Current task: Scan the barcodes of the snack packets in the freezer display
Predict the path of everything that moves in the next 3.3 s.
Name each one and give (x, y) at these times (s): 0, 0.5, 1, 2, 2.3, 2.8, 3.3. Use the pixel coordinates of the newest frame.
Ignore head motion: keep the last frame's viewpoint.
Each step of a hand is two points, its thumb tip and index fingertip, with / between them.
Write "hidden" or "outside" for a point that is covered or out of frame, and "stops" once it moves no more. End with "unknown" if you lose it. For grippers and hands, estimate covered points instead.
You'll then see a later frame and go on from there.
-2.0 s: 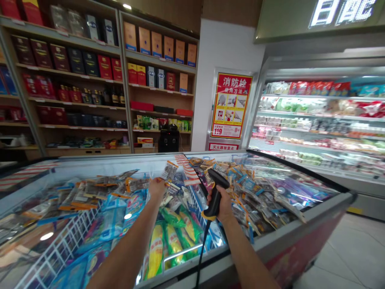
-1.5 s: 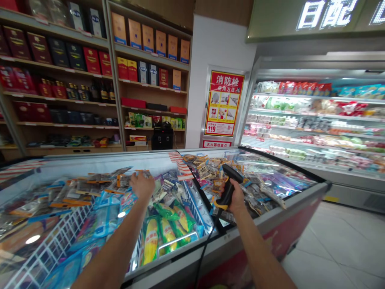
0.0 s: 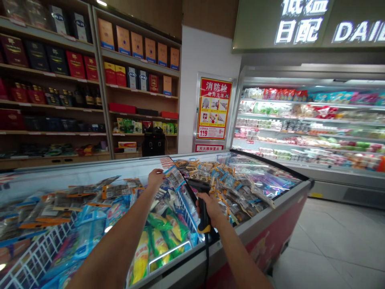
black and yellow barcode scanner: (202, 204) (200, 206) (211, 199) (231, 202) (229, 201) (220, 195) (226, 194)
brown snack packet with orange trim: hidden hidden hidden (212, 191) (203, 185) (205, 192) (191, 169)
left hand: (164, 175)/(164, 171) (157, 174)/(156, 170) unknown
right hand: (199, 194)/(198, 203) (196, 197)/(197, 205) (208, 190)/(208, 197) (228, 192)/(226, 198) (226, 192)/(225, 198) (218, 187)/(217, 194) (223, 186)/(222, 192)

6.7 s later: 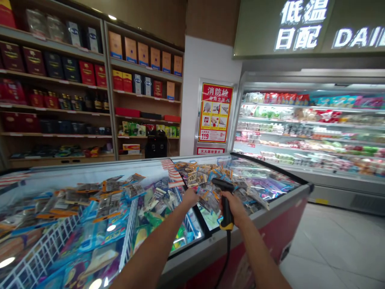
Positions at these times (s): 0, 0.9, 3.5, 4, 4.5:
black and yellow barcode scanner: (225, 201) (188, 203) (214, 204) (198, 204) (205, 204)
clear packet of dark snacks: (203, 193) (167, 173) hidden hidden hidden
clear snack packet with orange edge: hidden hidden (187, 182) (172, 174) hidden
left hand: (199, 198)/(199, 195) (162, 175)/(160, 173) (182, 182)/(181, 175) (167, 176)/(167, 166) unknown
right hand: (221, 192)/(220, 199) (186, 193)/(185, 201) (209, 193)/(209, 202) (195, 197)/(194, 206) (200, 193)/(200, 203)

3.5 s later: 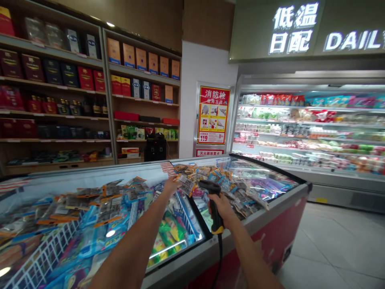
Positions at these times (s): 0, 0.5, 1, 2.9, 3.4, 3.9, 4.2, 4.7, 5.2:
black and yellow barcode scanner: (214, 205) (198, 205) (205, 205) (186, 203) (176, 206) (178, 202) (181, 200) (178, 200) (205, 196)
clear snack packet with orange edge: (186, 184) (171, 177) hidden hidden hidden hidden hidden hidden hidden
clear snack packet with orange edge: hidden hidden hidden (164, 175) (158, 175) (160, 176) (160, 176) (161, 176) (139, 185)
left hand: (181, 184)/(181, 177) (167, 178)/(167, 169) unknown
right hand: (208, 195)/(209, 203) (194, 198)/(194, 207) (199, 195)/(200, 205) (182, 193)/(181, 200) (173, 195)/(172, 203) (174, 191)/(173, 196) (178, 189)/(177, 194) (176, 189)/(173, 193) (202, 187)/(201, 192)

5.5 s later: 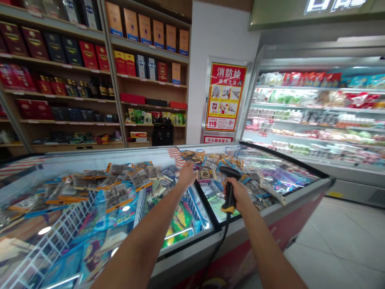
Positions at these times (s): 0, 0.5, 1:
black and yellow barcode scanner: (230, 188) (221, 193) (196, 199)
clear snack packet with orange edge: (196, 165) (193, 163) (172, 162)
left hand: (194, 173)/(194, 163) (192, 163)/(194, 161) (171, 161)/(172, 158)
right hand: (226, 179)/(226, 183) (218, 181)/(217, 187) (192, 186)/(190, 194)

